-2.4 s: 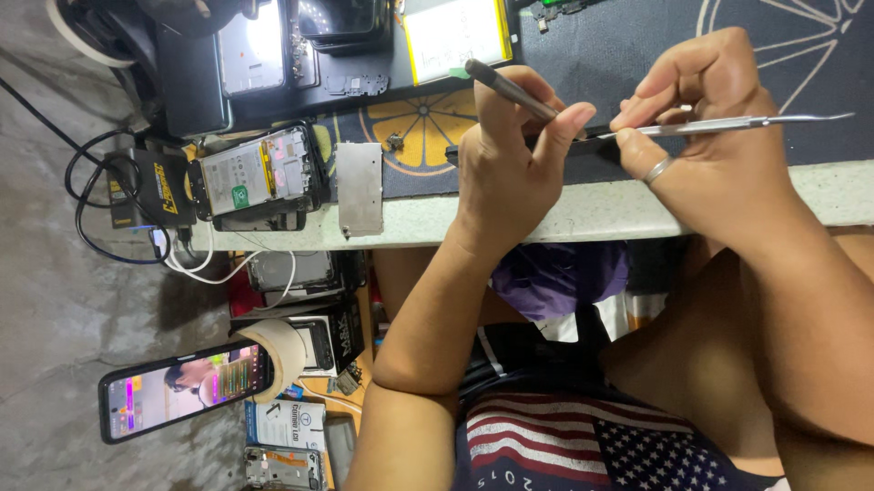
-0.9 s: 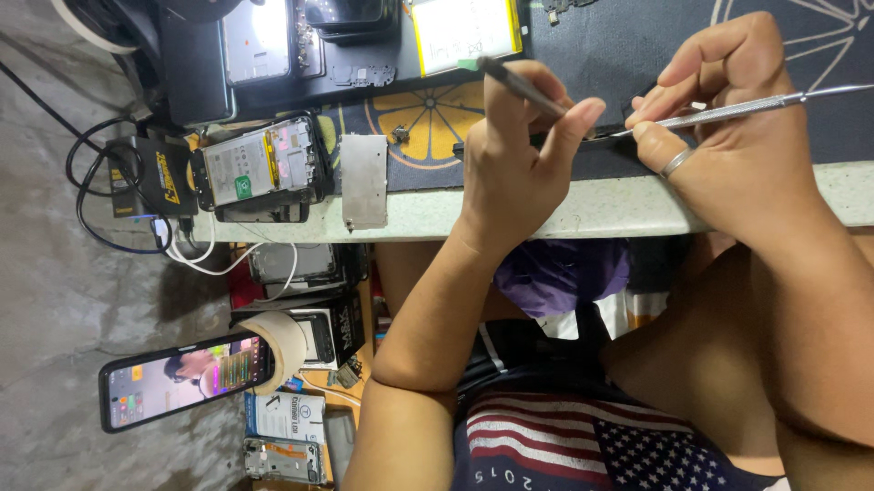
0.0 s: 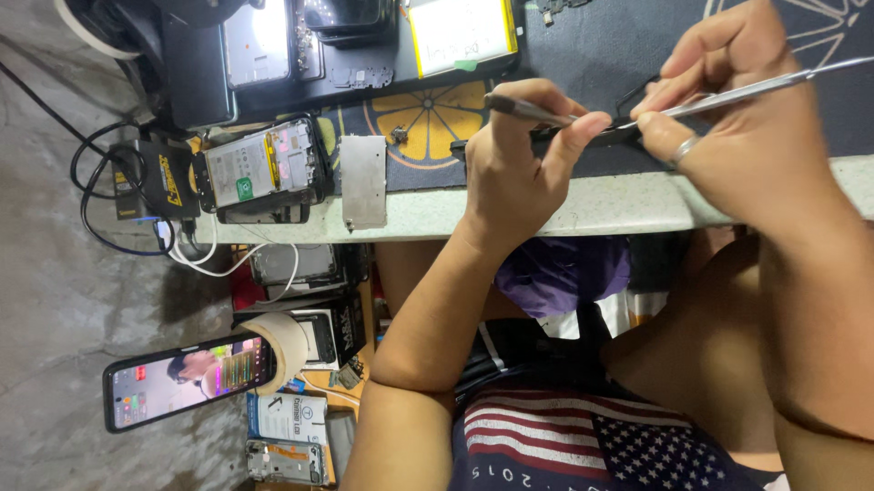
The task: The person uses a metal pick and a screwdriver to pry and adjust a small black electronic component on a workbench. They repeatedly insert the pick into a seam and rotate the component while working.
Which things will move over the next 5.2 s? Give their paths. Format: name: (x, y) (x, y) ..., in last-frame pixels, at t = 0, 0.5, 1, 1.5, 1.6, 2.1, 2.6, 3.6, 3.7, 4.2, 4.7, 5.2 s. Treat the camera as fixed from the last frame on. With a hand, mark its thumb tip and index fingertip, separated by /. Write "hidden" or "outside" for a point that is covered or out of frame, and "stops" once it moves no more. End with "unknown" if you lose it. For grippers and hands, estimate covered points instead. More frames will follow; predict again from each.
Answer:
black smartphone body: (560, 136) (581, 137) (555, 138) (540, 139) (533, 144) (536, 149) (531, 149) (534, 151) (534, 151) (536, 149) (556, 141) (600, 45)
silver double-ended metal pick: (737, 94) (736, 99) (746, 104) (709, 126) (708, 129) (724, 124) (732, 118) (746, 85) (747, 84) (741, 77) (792, 52) (777, 29)
dark ribbed metal screwdriver: (535, 113) (537, 81) (543, 121) (534, 126) (529, 116) (522, 88) (523, 122) (523, 116) (523, 116) (520, 109) (524, 64) (441, 70)
left hand: (602, 116)/(554, 96) (599, 97)/(547, 72) (611, 119)/(563, 99) (599, 118)/(549, 104) (595, 115)/(542, 103) (584, 100)/(535, 83) (585, 121)/(542, 106) (587, 118)/(542, 103) (585, 119)/(544, 102) (586, 113)/(541, 98) (586, 75)/(537, 51) (494, 43)/(447, 51)
right hand: (646, 117)/(687, 69) (650, 122)/(692, 76) (648, 123)/(692, 83) (621, 117)/(662, 100) (619, 120)/(664, 98) (621, 130)/(674, 93) (629, 126)/(675, 81) (648, 118)/(685, 68) (648, 117)/(682, 67) (641, 116)/(672, 79) (693, 71)/(719, 48) (703, 45)/(728, 11)

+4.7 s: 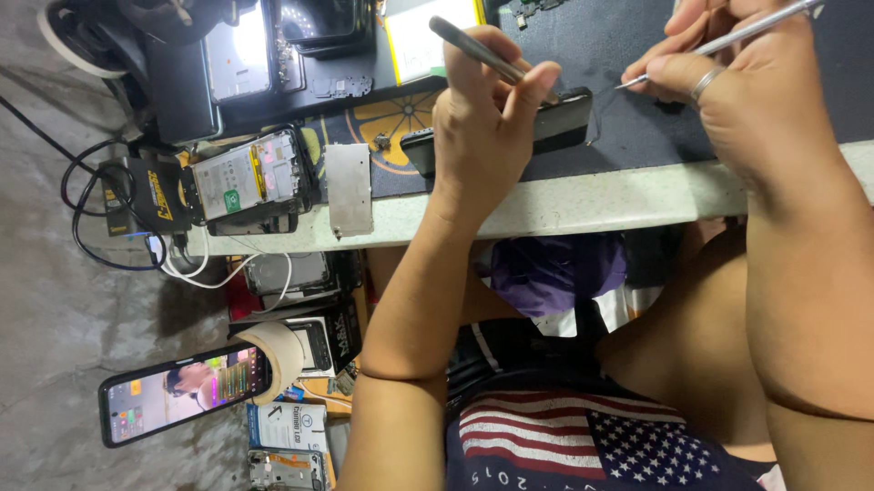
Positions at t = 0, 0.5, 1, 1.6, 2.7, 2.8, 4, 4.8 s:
black smartphone body: (526, 132) (558, 35) (614, 33) (586, 71) (585, 97) (580, 95) (565, 95) (565, 105)
silver double-ended metal pick: (744, 33) (728, 11) (701, 41) (663, 97) (621, 115) (611, 109) (594, 105) (564, 144)
dark ribbed metal screwdriver: (489, 59) (407, 68) (471, 157) (471, 214) (444, 174) (443, 164) (427, 177) (426, 143)
left hand: (549, 66)/(500, 45) (456, 39)/(412, 49) (507, 151)/(463, 149) (526, 194)/(469, 194) (487, 155)/(446, 157) (482, 144)/(445, 148) (462, 149)/(427, 158) (463, 125)/(426, 126)
right hand: (654, 57)/(675, 32) (660, 30)/outside (560, 129)/outside (560, 138)/outside (560, 147)/(599, 16) (555, 140)/(594, 13) (546, 143)/(577, 21) (543, 160)/(548, 45)

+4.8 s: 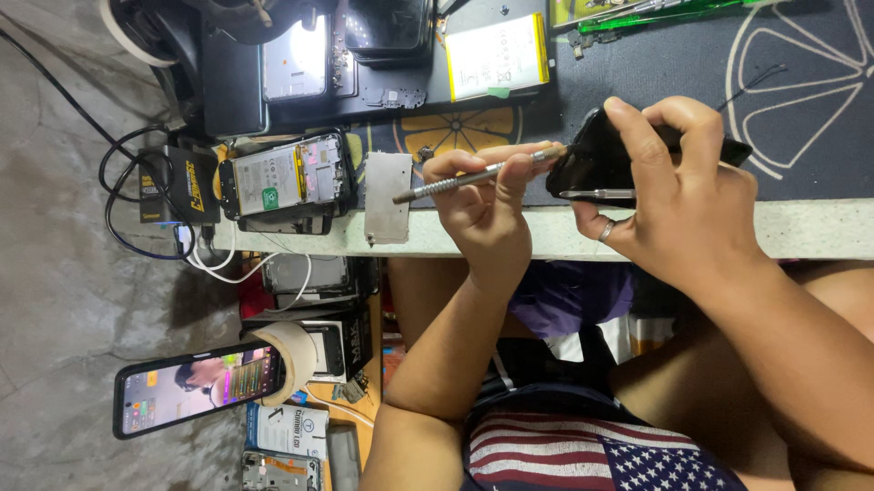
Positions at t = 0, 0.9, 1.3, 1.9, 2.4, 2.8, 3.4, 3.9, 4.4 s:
black smartphone body: (621, 158) (621, 165) (623, 164) (629, 161) (618, 155) (596, 143) (594, 131) (654, 108) (598, 93)
silver double-ended metal pick: (615, 194) (600, 203) (593, 204) (587, 206) (616, 203) (591, 198) (816, 27) outside outside
dark ribbed metal screwdriver: (478, 176) (474, 151) (470, 140) (469, 136) (477, 148) (464, 148) (483, 101) (557, 43) (564, 40)
left hand: (518, 163)/(479, 159) (514, 140)/(482, 139) (519, 131)/(480, 128) (505, 134)/(475, 119) (522, 141)/(487, 131) (541, 119)/(475, 102) (569, 106)/(512, 67) (652, 61)/(594, 27) (659, 54)/(597, 26)
right hand: (586, 204)/(617, 103) (574, 199)/(599, 109) (577, 208)/(596, 117) (575, 211)/(582, 126) (575, 199)/(636, 97) (543, 154)/(629, 81) (794, 45)/(784, 22) outside (835, 1)/outside

